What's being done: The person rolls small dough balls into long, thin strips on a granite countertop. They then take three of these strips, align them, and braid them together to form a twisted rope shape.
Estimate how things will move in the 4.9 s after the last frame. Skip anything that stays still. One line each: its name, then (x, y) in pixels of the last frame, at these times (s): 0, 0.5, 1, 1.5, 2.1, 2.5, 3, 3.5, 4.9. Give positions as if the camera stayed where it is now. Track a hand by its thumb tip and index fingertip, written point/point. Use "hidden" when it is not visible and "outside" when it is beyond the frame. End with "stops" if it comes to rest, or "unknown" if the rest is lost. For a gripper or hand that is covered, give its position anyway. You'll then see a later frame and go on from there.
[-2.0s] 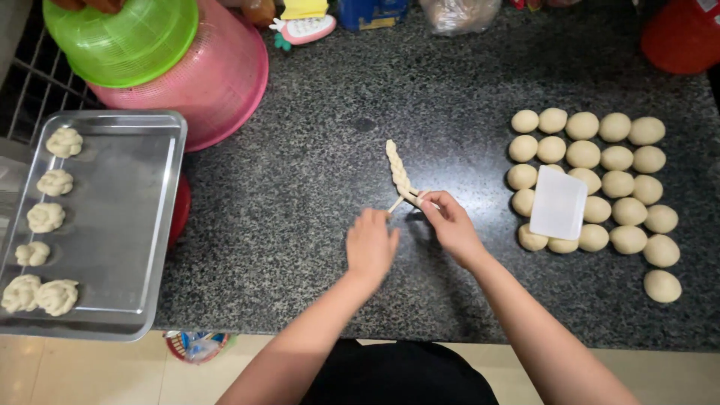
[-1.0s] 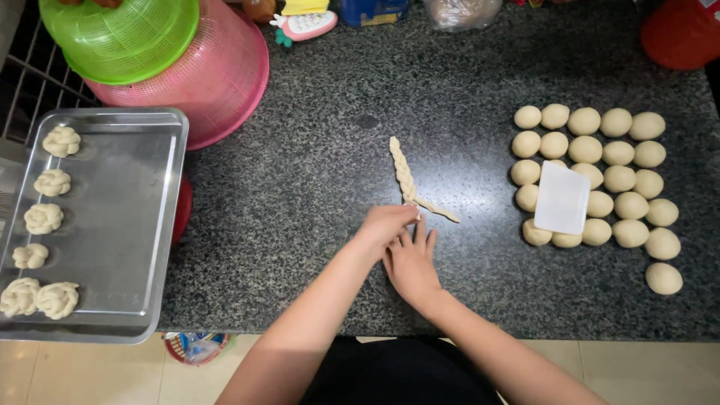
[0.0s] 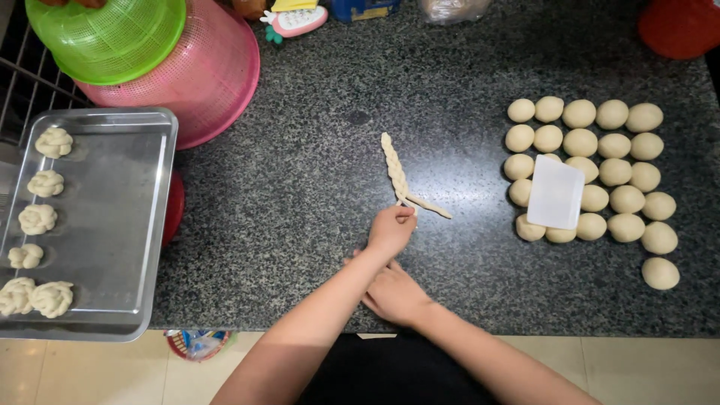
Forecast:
left hand: (414, 219)/(412, 213) (423, 220)/(419, 215) (440, 230)/(430, 215) (391, 241)/(379, 229) (375, 212)/(371, 210) (379, 202)/(377, 198) (393, 209)/(397, 203) (396, 219)/(401, 216) (447, 248)/(445, 245)
right hand: (353, 295)/(355, 283) (445, 221)/(451, 212) (437, 195)/(433, 198) (428, 203)/(428, 202) (407, 196)/(406, 198) (390, 221)/(391, 217) (364, 265)/(370, 245) (422, 211)/(427, 210) (437, 204)/(436, 208)

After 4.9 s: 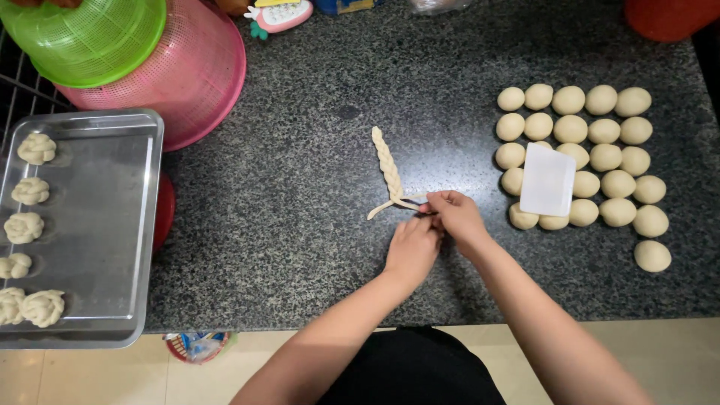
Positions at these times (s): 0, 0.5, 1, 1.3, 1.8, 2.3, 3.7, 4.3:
left hand: (440, 240)/(437, 237) (376, 223)/(372, 211) (387, 214)/(387, 212) (394, 217)/(395, 214) (406, 223)/(404, 223) (408, 248)/(413, 232) (400, 225)/(402, 223) (390, 244)/(405, 230)
right hand: (428, 196)/(427, 200) (413, 203)/(415, 202) (387, 228)/(392, 224) (385, 248)/(385, 232) (426, 218)/(430, 205) (409, 209)/(409, 209) (390, 255)/(389, 242) (421, 216)/(422, 217)

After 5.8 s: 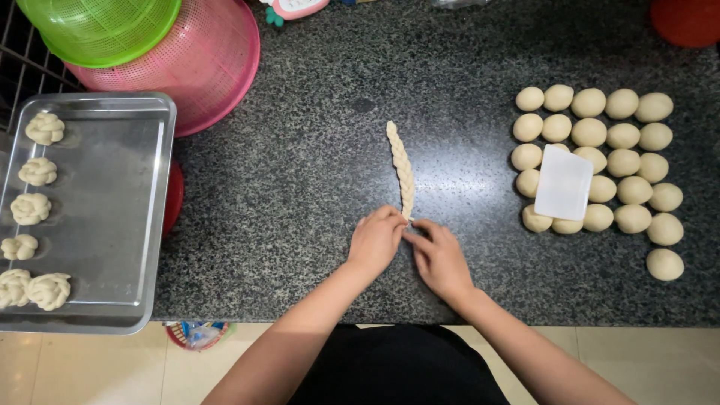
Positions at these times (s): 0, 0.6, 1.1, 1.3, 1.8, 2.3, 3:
left hand: (402, 227)/(406, 227) (395, 246)/(408, 230) (391, 246)/(404, 244) (396, 237)/(394, 225) (404, 231)/(402, 229) (400, 236)/(403, 232) (383, 244)/(398, 234)
right hand: (416, 248)/(403, 237) (420, 218)/(421, 219) (403, 233)/(404, 231) (406, 234)/(406, 233) (415, 254)/(402, 232) (415, 236)/(415, 227) (416, 254)/(408, 228)

